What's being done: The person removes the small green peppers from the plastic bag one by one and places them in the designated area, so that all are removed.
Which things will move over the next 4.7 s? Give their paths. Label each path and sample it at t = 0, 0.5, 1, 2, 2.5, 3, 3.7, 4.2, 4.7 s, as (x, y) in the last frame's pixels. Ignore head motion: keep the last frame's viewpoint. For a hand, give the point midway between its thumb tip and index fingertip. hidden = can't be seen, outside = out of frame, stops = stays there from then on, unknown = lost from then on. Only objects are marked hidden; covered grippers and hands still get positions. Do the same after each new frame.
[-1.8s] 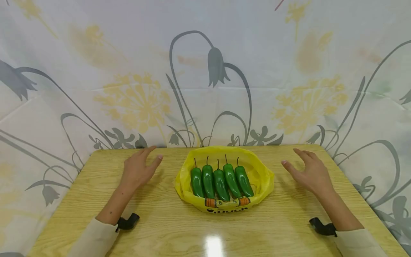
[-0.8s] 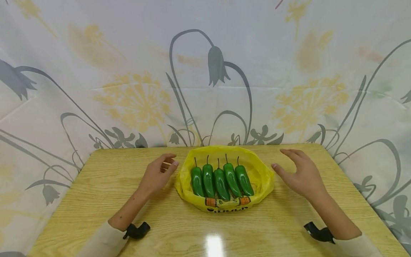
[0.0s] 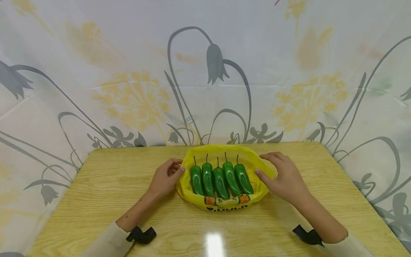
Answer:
small green pepper: (243, 178) (243, 178) (243, 178) (242, 176) (242, 176) (242, 176) (243, 166) (252, 162) (265, 157)
right hand: (259, 164) (251, 168) (240, 169) (241, 169) (242, 170) (241, 170) (242, 160) (249, 154) (262, 147)

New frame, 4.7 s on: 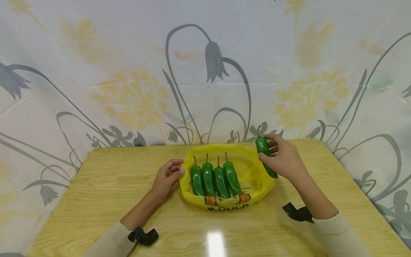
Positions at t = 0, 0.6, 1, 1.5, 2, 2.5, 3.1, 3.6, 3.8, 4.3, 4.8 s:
small green pepper: (265, 156) (275, 155) (277, 157) (277, 161) stops
right hand: (262, 145) (273, 144) (275, 147) (275, 152) (275, 153) (276, 152) (270, 147) (260, 149) (255, 152) (243, 160) (236, 168)

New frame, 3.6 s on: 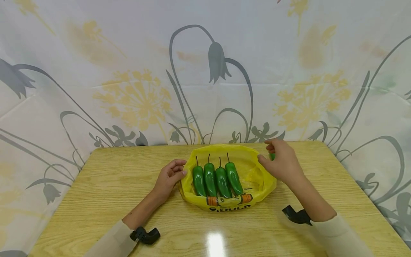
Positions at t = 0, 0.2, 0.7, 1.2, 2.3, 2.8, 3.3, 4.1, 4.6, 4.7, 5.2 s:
small green pepper: (233, 178) (233, 178) (233, 178) (233, 178) (233, 176) (235, 176) (235, 175) (236, 172) (238, 167) (240, 166) (246, 162)
right hand: (262, 150) (257, 153) (245, 161) (237, 168) (234, 174) (236, 175) (237, 174) (238, 172) (239, 167) (240, 166) (246, 161)

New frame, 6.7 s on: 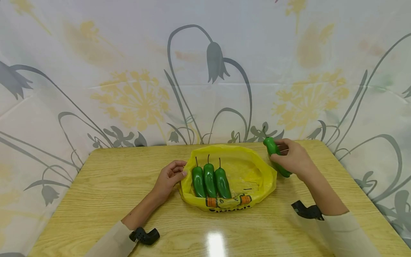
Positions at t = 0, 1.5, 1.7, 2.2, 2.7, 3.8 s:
small green pepper: (274, 151) (289, 158) stops
right hand: (273, 149) (288, 152) (289, 153) (289, 155) (289, 156) (288, 151)

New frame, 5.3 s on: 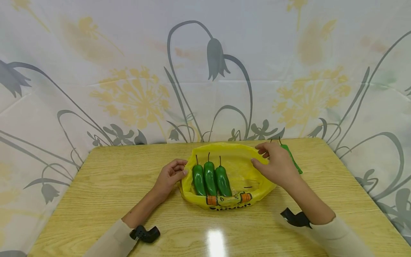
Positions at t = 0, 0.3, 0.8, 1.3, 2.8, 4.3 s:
small green pepper: (223, 181) (223, 181) (223, 181) (223, 181) (227, 178) (245, 167)
right hand: (255, 154) (248, 157) (236, 166) (228, 172) (228, 178) (243, 167)

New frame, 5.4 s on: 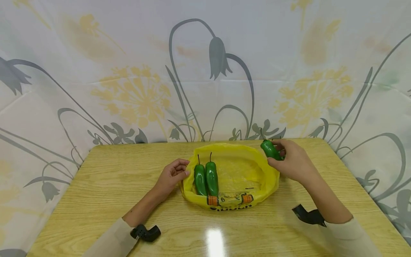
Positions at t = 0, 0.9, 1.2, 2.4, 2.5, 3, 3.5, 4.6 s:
small green pepper: (273, 152) (291, 152) (296, 153) (302, 156) stops
right hand: (270, 151) (289, 146) (293, 146) (301, 148) (301, 148) (301, 150) (300, 150) (296, 144)

